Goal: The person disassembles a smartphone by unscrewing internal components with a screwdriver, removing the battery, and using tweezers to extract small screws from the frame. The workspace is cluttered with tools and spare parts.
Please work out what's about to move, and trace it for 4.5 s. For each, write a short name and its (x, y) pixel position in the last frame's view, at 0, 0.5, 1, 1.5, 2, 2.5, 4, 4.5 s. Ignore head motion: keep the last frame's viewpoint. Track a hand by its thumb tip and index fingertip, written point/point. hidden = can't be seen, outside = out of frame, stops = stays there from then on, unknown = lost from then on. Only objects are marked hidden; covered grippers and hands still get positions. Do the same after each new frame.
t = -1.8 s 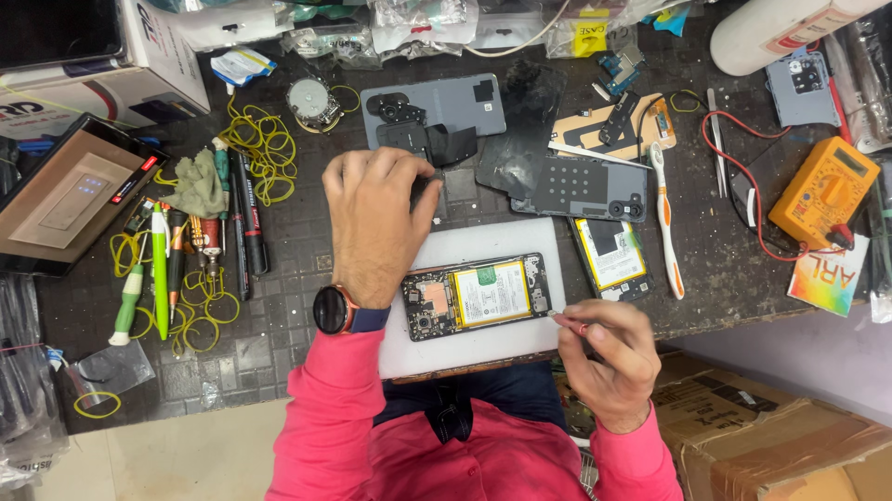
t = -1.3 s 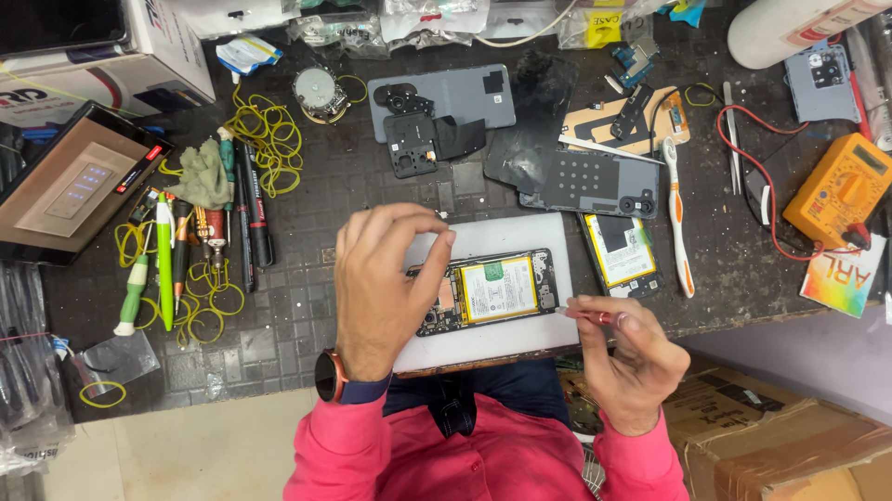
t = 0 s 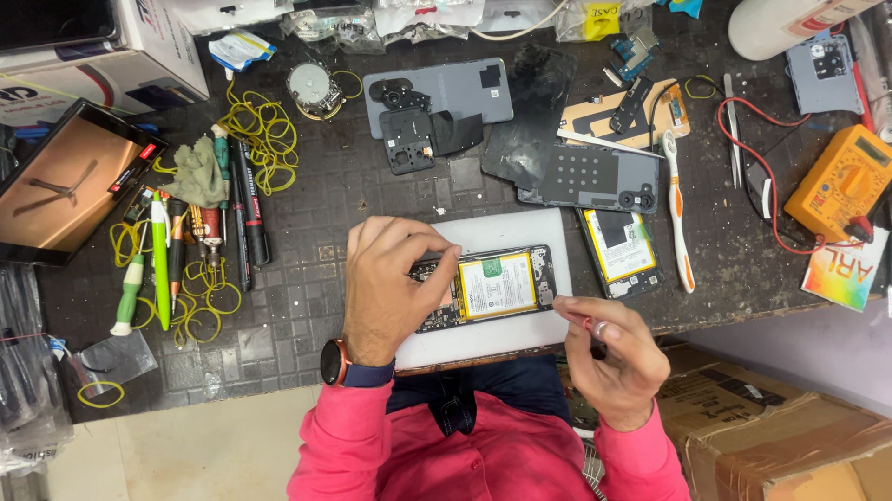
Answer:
red precision screwdriver: (585, 323) (590, 320) (601, 320) (606, 322) (606, 329) (596, 319) stops
right hand: (574, 318)/(610, 319) (570, 319)/(628, 326) (580, 315)/(640, 324) (589, 317)/(646, 328) (580, 316)/(650, 332) (583, 319)/(637, 320) stops

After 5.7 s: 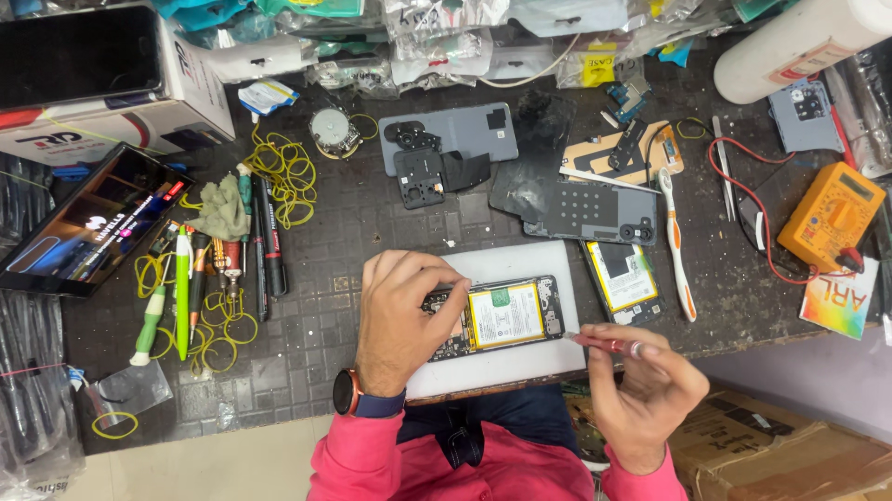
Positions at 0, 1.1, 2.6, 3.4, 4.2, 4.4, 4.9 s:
red precision screwdriver: (606, 345) (623, 337) (606, 350) (588, 339) (601, 349) stops
left hand: (465, 286)/(453, 283) (550, 353)/(547, 335) (493, 266)/(483, 252) (535, 349)/(531, 338) stops
right hand: (595, 345)/(650, 344) (617, 336)/(677, 335) (595, 343)/(647, 353) (573, 335)/(619, 338) (582, 348)/(631, 348) stops

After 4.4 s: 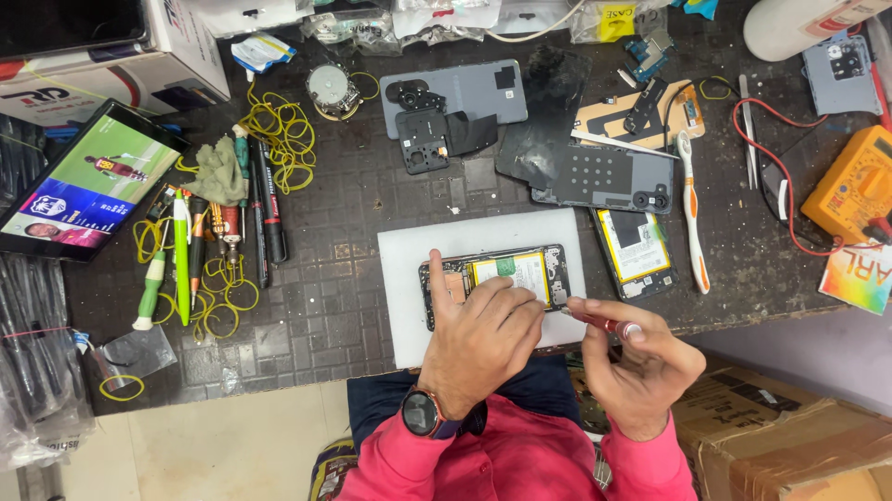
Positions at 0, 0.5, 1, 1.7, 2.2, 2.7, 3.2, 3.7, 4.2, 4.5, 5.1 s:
right hand: (591, 320)/(642, 326) (588, 318)/(641, 324) (595, 320)/(649, 319) (592, 324)/(649, 324) (592, 317)/(646, 318) (599, 314)/(653, 313) (582, 323)/(634, 328) (586, 314)/(643, 318) (594, 320)/(648, 318) (603, 314)/(657, 321) (613, 317)/(677, 315)

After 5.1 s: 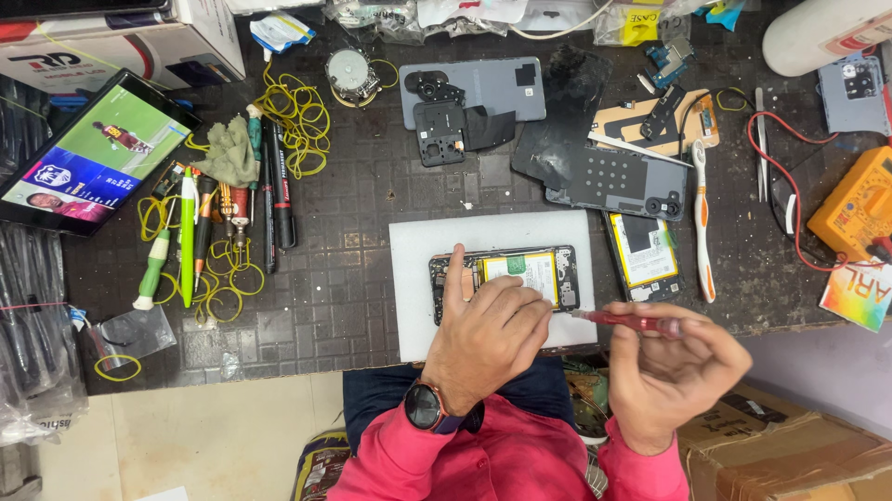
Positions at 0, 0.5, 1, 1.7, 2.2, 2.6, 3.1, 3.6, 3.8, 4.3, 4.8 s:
red precision screwdriver: (627, 320) (635, 317) (632, 313) (642, 303) (603, 283) (586, 275) (567, 285) (576, 294) (587, 293) (577, 283) (555, 291)
left hand: (544, 319)/(541, 308) (553, 326)/(542, 306) (553, 329)/(542, 307) (550, 323)/(546, 318) (500, 237)/(496, 230) (477, 185)/(475, 177) (475, 191)/(477, 176) (474, 189)/(476, 176) (475, 189)/(475, 176) (478, 190)/(464, 142) (486, 198)/(476, 148)
right hand: (624, 322)/(691, 323) (632, 317)/(692, 318) (634, 311)/(695, 307) (628, 305)/(649, 271) (567, 299)/(599, 267) (565, 296)/(588, 269) (563, 295)/(575, 283) (567, 302)/(587, 298) (570, 300)/(594, 296) (567, 298)/(587, 295) (554, 303)/(575, 298)

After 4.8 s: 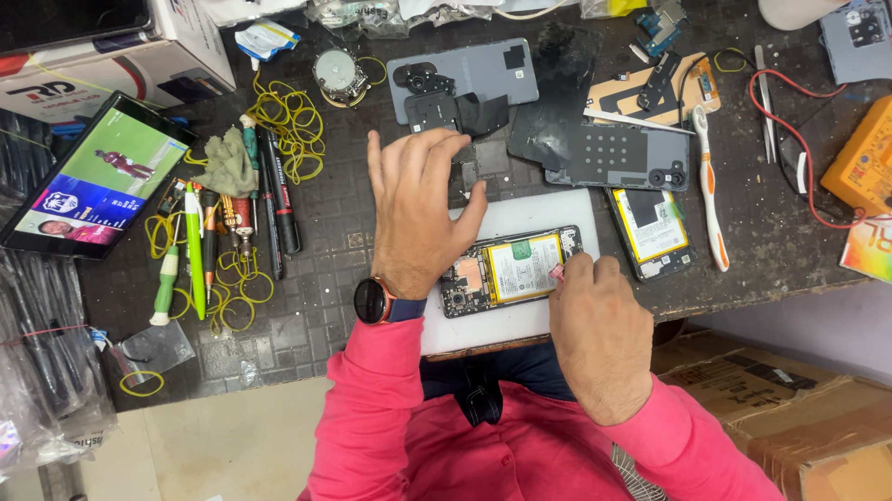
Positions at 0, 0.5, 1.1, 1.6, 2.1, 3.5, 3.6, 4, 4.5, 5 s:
red precision screwdriver: (557, 276) (566, 278) (580, 287) (592, 288) (619, 314) (682, 261) (669, 258) (449, 199) (430, 156) (753, 178)
small black speaker cover: (570, 245) (570, 245) (570, 245) (575, 252) hidden (657, 219) (647, 230) (416, 176) (390, 164) (390, 164)
left hand: (479, 188)/(463, 138) (515, 219)/(506, 187) (564, 257)/(555, 232) (574, 234)/(563, 235) (600, 285)/(593, 275) (445, 268)/(433, 254) (451, 271)/(436, 256) (456, 271)/(441, 249) (453, 268)/(434, 240) (499, 310)/(461, 234)
right hand: (557, 288)/(577, 281) (565, 284)/(579, 281) (563, 288)/(583, 286) (565, 284)/(589, 280) (589, 303)/(604, 290) (659, 242)/(676, 252) (641, 238)/(661, 240) (442, 200)/(455, 192) (442, 169)/(440, 149) (743, 191)/(773, 161)

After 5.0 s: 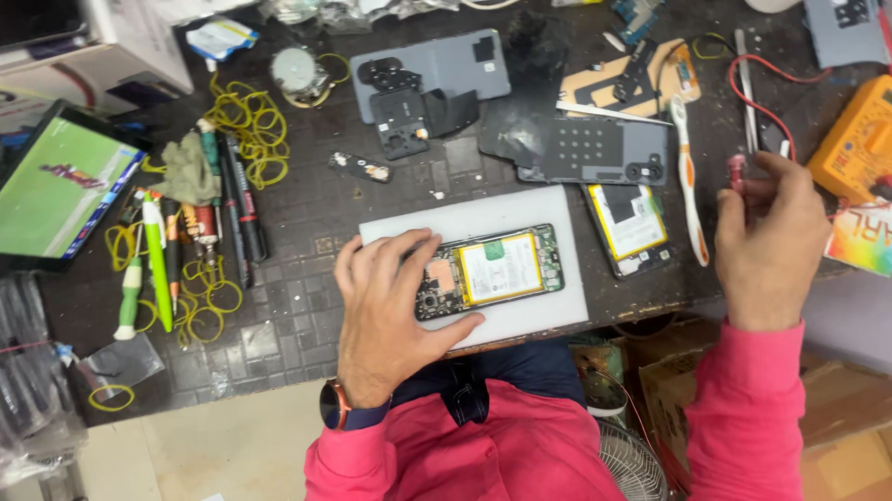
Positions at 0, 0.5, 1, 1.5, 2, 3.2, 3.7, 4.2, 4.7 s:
red precision screwdriver: (737, 175) (718, 169) (736, 185) (589, 242) (577, 238) (558, 244) (553, 248) (549, 250) (587, 254)
opened smartphone frame with yellow-edged battery: (488, 271) (488, 271) (488, 271) (489, 276) (491, 279) (455, 276) (366, 315) (379, 334) (435, 320)
copper-backed display panel: hidden hidden hidden (499, 245) (499, 245) (499, 245) (499, 245) (482, 276) (498, 290)
left hand: (477, 317)/(435, 241) (479, 317)/(437, 245) (477, 320)/(434, 251) (476, 318)/(436, 256) (475, 318)/(439, 252) (471, 352)/(411, 246) (382, 332)/(384, 253) (341, 364)/(386, 273) (438, 334)/(411, 299)
right hand: (728, 189)/(758, 157) (722, 185)/(726, 174) (727, 201)/(732, 187) (562, 252)/(564, 229) (557, 240)/(557, 241) (556, 262)/(542, 270) (522, 296)/(553, 217) (523, 297)/(536, 224) (548, 272)/(564, 265)

